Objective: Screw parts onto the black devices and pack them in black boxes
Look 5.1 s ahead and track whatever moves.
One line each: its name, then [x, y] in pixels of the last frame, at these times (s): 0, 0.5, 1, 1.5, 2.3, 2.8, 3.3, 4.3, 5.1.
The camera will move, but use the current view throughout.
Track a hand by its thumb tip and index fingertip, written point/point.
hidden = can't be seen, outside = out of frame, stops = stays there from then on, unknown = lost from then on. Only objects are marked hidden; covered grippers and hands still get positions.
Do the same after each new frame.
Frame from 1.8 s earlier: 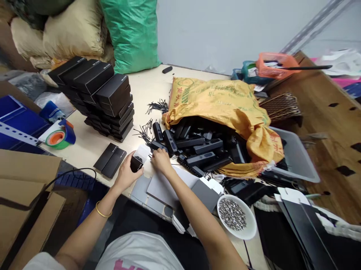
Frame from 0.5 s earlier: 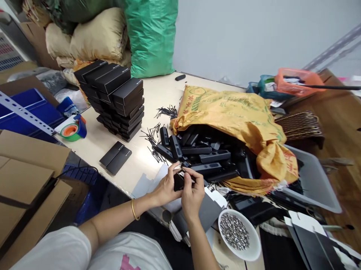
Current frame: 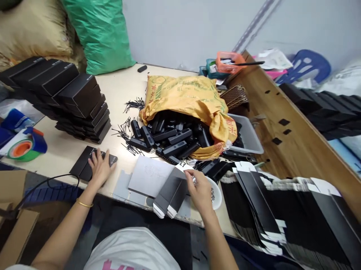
black cardboard box: [107, 162] [100, 169] stops
black cardboard box: hidden hidden hidden hidden hidden [165, 196] [169, 189] [157, 194] [162, 183]
black oblong device: hidden [178, 148] [151, 155] [147, 159] [143, 160] [139, 163] [144, 154] [144, 158] [144, 158]
left hand: [117, 162]/[111, 151] [171, 154]/[175, 144] [146, 148]/[147, 146] [139, 150]/[146, 151] [138, 152]/[139, 152] [139, 157]/[137, 153] [145, 149]/[143, 147] [161, 170]/[157, 161] [154, 178]/[151, 158]
right hand: [184, 173]/[182, 173] [199, 185]/[197, 188] [192, 171]/[192, 171] [164, 165]/[163, 166] [159, 171]/[157, 171] [178, 168]/[177, 166] [182, 179]/[187, 173] [165, 164]/[166, 161] [170, 164]/[169, 166]

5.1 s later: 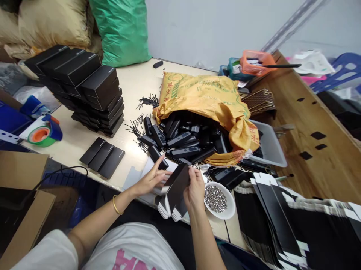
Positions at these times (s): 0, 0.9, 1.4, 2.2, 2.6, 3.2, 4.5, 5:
black cardboard box: [176, 186] [144, 160] [132, 161] [161, 163] [161, 167] [128, 162] [114, 164] [114, 164]
black cardboard box: hidden hidden hidden hidden hidden [179, 188] [170, 191] [162, 191]
left hand: [169, 181]/[166, 159] [140, 168]/[140, 156] [134, 169]/[128, 154] [166, 171]/[162, 150] [170, 174]/[162, 151] [133, 165]/[129, 155] [180, 182]/[186, 180] [167, 170]/[164, 154]
right hand: [186, 167]/[183, 169] [162, 154]/[162, 152] [142, 146]/[141, 145] [169, 155]/[169, 152] [166, 163]/[165, 159] unknown

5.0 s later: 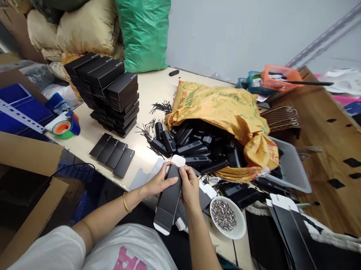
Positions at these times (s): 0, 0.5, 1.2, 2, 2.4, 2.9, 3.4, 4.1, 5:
black cardboard box: [169, 197] [162, 198] [149, 163] [143, 162] [143, 162] [143, 162] [143, 162] [158, 166] [163, 163]
black oblong device: hidden hidden hidden [184, 166] [175, 167] [174, 168] [180, 163] [192, 172] hidden
left hand: [177, 176]/[173, 160] [170, 178]/[162, 159] [150, 162]/[143, 147] [184, 161]/[183, 157] [171, 158]/[177, 160] [174, 161]/[173, 159] [185, 166]/[183, 162] [156, 171]/[165, 155] [166, 171]/[160, 150]
right hand: [180, 168]/[179, 167] [178, 170]/[175, 171] [219, 176]/[214, 173] [227, 206]/[226, 206] [197, 187]/[196, 188] [188, 183]/[185, 187] [188, 182]/[190, 176] [206, 184]/[203, 175] unknown

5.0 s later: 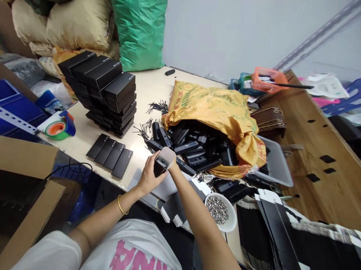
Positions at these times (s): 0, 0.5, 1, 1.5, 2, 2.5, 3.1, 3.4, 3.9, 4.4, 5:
black cardboard box: [162, 164] [162, 165] [174, 173] [177, 179] [146, 163] [125, 156] stops
black oblong device: hidden hidden hidden hidden hidden hidden [182, 167] [162, 154] [167, 166] [168, 171] [165, 169]
left hand: [165, 171]/[159, 151] [167, 173]/[160, 152] [178, 181]/[175, 161] [180, 184]/[173, 161] [152, 168]/[146, 154] [131, 156]/[127, 144] [176, 163]/[181, 163] [166, 162]/[167, 153] [168, 163]/[171, 163] [168, 166]/[173, 168] [169, 168]/[168, 165]

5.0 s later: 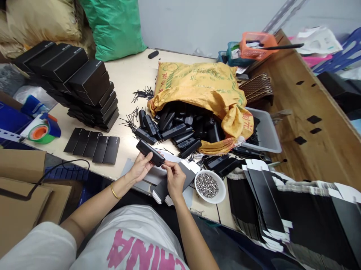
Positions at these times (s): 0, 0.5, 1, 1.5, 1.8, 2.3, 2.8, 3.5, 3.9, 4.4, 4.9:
black cardboard box: [170, 182] [170, 182] [170, 182] [170, 182] [170, 181] [170, 167] [146, 178] [136, 179] [112, 150] [138, 161] [151, 152]
black oblong device: [151, 153] [151, 150] [152, 148] [133, 147] [132, 143] [130, 150] [130, 150] [130, 150] [130, 142] hidden hidden
left hand: [153, 152]/[154, 149] [153, 149]/[155, 146] [156, 149]/[154, 145] [137, 147]/[133, 140] [148, 157]/[144, 144] [177, 175]/[173, 161] [156, 158]/[156, 146] [146, 159]/[137, 143] [124, 156]/[113, 143] [140, 168]/[144, 153] [159, 161]/[153, 141]
right hand: [165, 164]/[164, 164] [170, 166]/[169, 164] [183, 156]/[181, 158] [189, 170]/[191, 170] [183, 173]/[189, 167] [185, 160]/[188, 162] [160, 151]/[159, 152] [150, 151]/[148, 151] [123, 148]/[127, 146] [148, 152]/[148, 152] [173, 140]/[175, 135]

